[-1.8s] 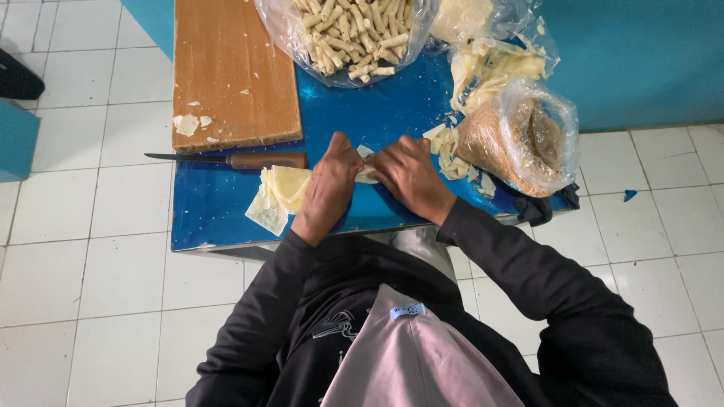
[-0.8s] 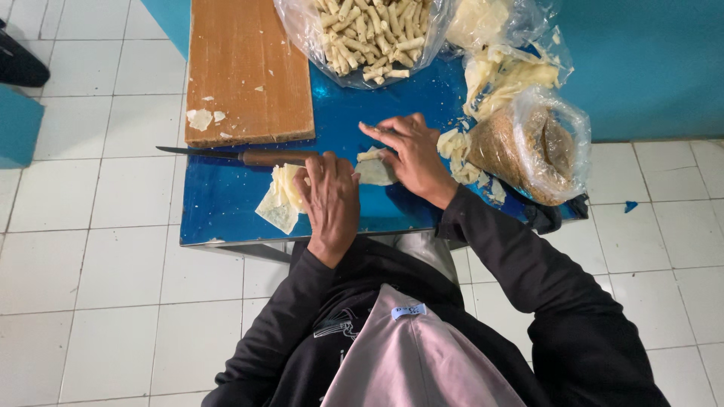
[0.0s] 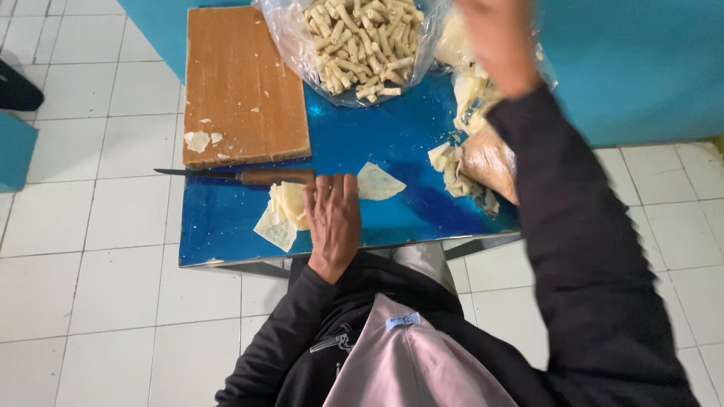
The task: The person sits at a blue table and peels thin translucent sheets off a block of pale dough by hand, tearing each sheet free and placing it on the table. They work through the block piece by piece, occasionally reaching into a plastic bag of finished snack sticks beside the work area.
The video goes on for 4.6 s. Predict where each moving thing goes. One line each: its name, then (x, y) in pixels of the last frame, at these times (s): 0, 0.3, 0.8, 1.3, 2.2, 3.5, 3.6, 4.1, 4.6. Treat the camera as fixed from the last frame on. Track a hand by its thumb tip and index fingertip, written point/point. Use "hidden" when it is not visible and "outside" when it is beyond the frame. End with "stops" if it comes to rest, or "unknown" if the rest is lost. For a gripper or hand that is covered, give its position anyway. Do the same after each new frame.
thin translucent dough sheet: (378, 183) (378, 183) (378, 183) (378, 183) (383, 183) (374, 181) (375, 179) (372, 175) (371, 169)
left hand: (350, 195)/(352, 186) (348, 195)/(355, 177) (351, 190)/(348, 166) (357, 189)/(352, 161) (366, 192)/(368, 173) (372, 188)/(369, 183) (373, 185)/(369, 180) (364, 173)/(364, 173) (356, 173)/(358, 168)

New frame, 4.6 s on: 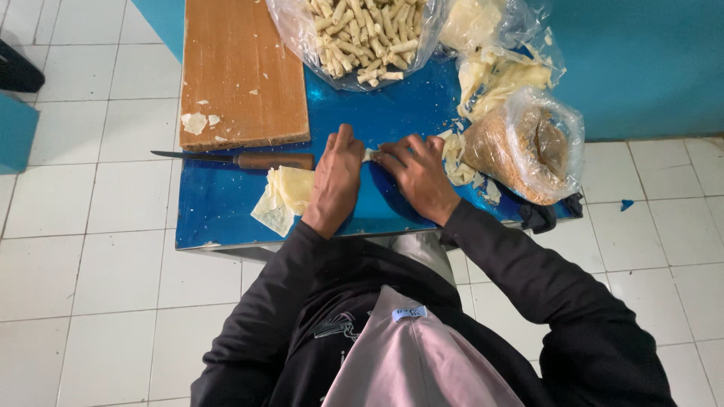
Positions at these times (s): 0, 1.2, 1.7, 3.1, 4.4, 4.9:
stack of pale dough sheets: (291, 191) (305, 191) (305, 191) (339, 170) (349, 172) (347, 171)
left hand: (356, 159)/(358, 154) (283, 197)/(274, 189) (287, 192)/(269, 174) (315, 164)/(321, 161) (364, 176)/(350, 160) (360, 176)/(346, 160)
right hand: (390, 169)/(377, 152) (324, 135)/(322, 131) (309, 178)/(310, 173) (343, 184)/(349, 165) (377, 168)/(365, 170) (371, 171)/(367, 171)

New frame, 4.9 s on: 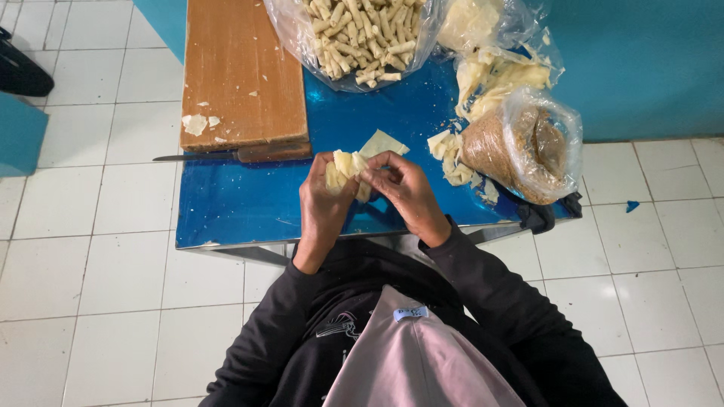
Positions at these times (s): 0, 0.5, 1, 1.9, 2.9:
stack of pale dough sheets: (345, 172) (349, 176) (342, 181) (328, 182) (334, 183)
thin translucent dough sheet: hidden (364, 176) (398, 157) (376, 166) (398, 155)
left hand: (358, 176)/(345, 160) (354, 172)/(351, 163) (329, 174)/(333, 166) (315, 176)/(319, 166) (330, 184)/(330, 168)
right hand: (370, 171)/(365, 171) (374, 173)/(370, 177) (429, 148)/(420, 146) (364, 188)/(365, 166) (381, 157)/(375, 158)

